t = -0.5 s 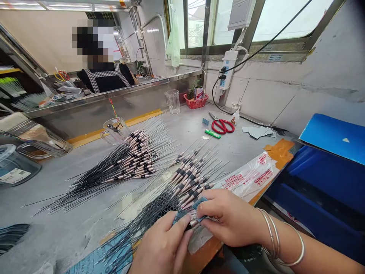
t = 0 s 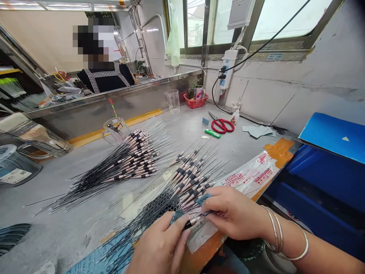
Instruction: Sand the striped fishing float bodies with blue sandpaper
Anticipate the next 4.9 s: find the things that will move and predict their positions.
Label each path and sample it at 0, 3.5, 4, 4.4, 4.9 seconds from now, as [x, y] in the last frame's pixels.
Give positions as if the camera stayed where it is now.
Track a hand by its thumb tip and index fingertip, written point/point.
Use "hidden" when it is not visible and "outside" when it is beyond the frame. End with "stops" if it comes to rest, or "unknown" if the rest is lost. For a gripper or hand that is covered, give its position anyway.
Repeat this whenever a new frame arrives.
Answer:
striped fishing float: [193, 221] [216, 218] [218, 215] stops
folded dark blue sandpaper: [177, 216] outside outside outside [119, 271]
small blue sandpaper piece with pale end: [204, 202] [170, 269] stops
left hand: [186, 229]/[191, 216] outside unknown
right hand: [209, 214]/[207, 218] [128, 266]/[135, 264] [129, 265]/[131, 262] [159, 236]/[158, 236] [147, 249]/[150, 248]

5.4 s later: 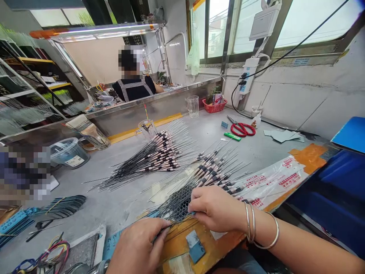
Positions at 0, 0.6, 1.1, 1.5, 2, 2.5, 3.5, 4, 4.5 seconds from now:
striped fishing float: hidden hidden hidden [199, 212] [202, 209] [206, 206] [214, 204] [220, 200] [220, 201]
folded dark blue sandpaper: [164, 231] [176, 221] [183, 218] [188, 216] [193, 213] [198, 211] [207, 208] [217, 207] [215, 209]
folded blue sandpaper strip: [192, 214] [194, 213] [201, 211] [210, 208] [213, 207] [217, 203] [223, 201] [226, 200] [226, 201]
left hand: [164, 228]/[171, 228] [178, 221]/[185, 220] [186, 218]/[193, 217] [189, 216]/[196, 213] [195, 214]/[203, 210] [200, 212]/[207, 208] [206, 211]/[213, 209] [213, 210]/[218, 210] [210, 210]/[217, 212]
right hand: [195, 214]/[196, 216] [197, 214]/[198, 215] [204, 213]/[199, 213] [212, 211]/[205, 210] [218, 211]/[209, 209] [222, 206]/[214, 207] [227, 203]/[225, 207] [233, 202]/[227, 204] [232, 201]/[225, 204]

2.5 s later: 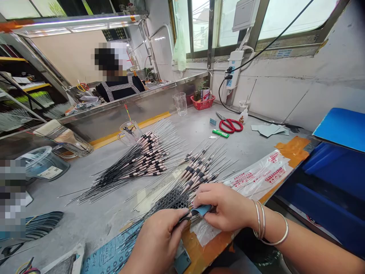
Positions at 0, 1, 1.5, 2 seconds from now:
striped fishing float: [191, 214] [200, 210] [205, 205] [206, 207]
folded dark blue sandpaper: [183, 219] [193, 214] [203, 213] [201, 215]
folded blue sandpaper strip: [202, 209] [208, 206] [212, 205] [212, 205]
left hand: [185, 221]/[193, 215] [191, 218]/[199, 214] [198, 217]/[205, 216] [195, 218]/[203, 218]
right hand: [208, 212]/[199, 214] [213, 208]/[211, 213] [218, 206]/[212, 210] [218, 205]/[211, 209]

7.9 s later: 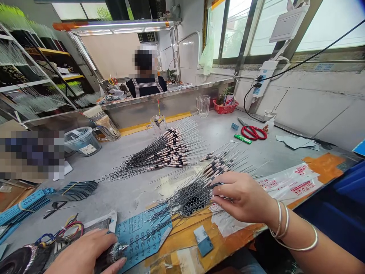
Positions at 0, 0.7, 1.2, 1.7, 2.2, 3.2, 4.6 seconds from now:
striped fishing float: [216, 202] [237, 201] [254, 200] [223, 200] stops
folded dark blue sandpaper: hidden hidden [197, 191] [209, 195] stops
folded blue sandpaper strip: [217, 184] [215, 214] hidden hidden hidden hidden hidden
small blue sandpaper piece with pale end: [203, 241] [203, 241] [226, 216] [237, 185] [236, 188] stops
right hand: [215, 196]/[217, 199] [213, 231]/[208, 226] [233, 229]/[229, 231] [240, 196]/[239, 199] [237, 199]/[236, 203] [237, 199]/[237, 204] [238, 200]/[239, 206]

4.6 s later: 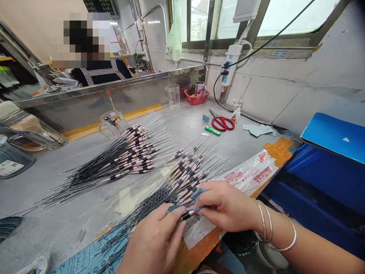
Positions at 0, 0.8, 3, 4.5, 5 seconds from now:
striped fishing float: [186, 215] [186, 215] [212, 235] [208, 234] [214, 224]
right hand: [202, 209]/[202, 216] [202, 208]/[201, 212] outside outside outside

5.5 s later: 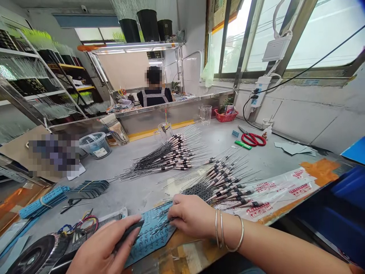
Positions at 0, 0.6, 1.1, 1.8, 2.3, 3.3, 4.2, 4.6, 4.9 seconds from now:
striped fishing float: [253, 205] [253, 203] [253, 203] [251, 199] [255, 200] hidden [209, 206] [212, 204] [214, 203]
folded dark blue sandpaper: hidden [150, 226] [154, 228] [164, 222] [176, 217] [192, 210] [199, 208] [201, 207] [203, 207]
folded blue sandpaper strip: hidden hidden hidden hidden hidden [212, 204] [218, 203] [222, 201] [225, 200]
right hand: [171, 225]/[173, 222] [176, 220]/[175, 218] [189, 215]/[189, 215] [201, 207]/[199, 207] [201, 208]/[201, 209] [212, 206]/[208, 205] [220, 207]/[213, 205] [225, 205]/[218, 203] [228, 204]/[222, 203]

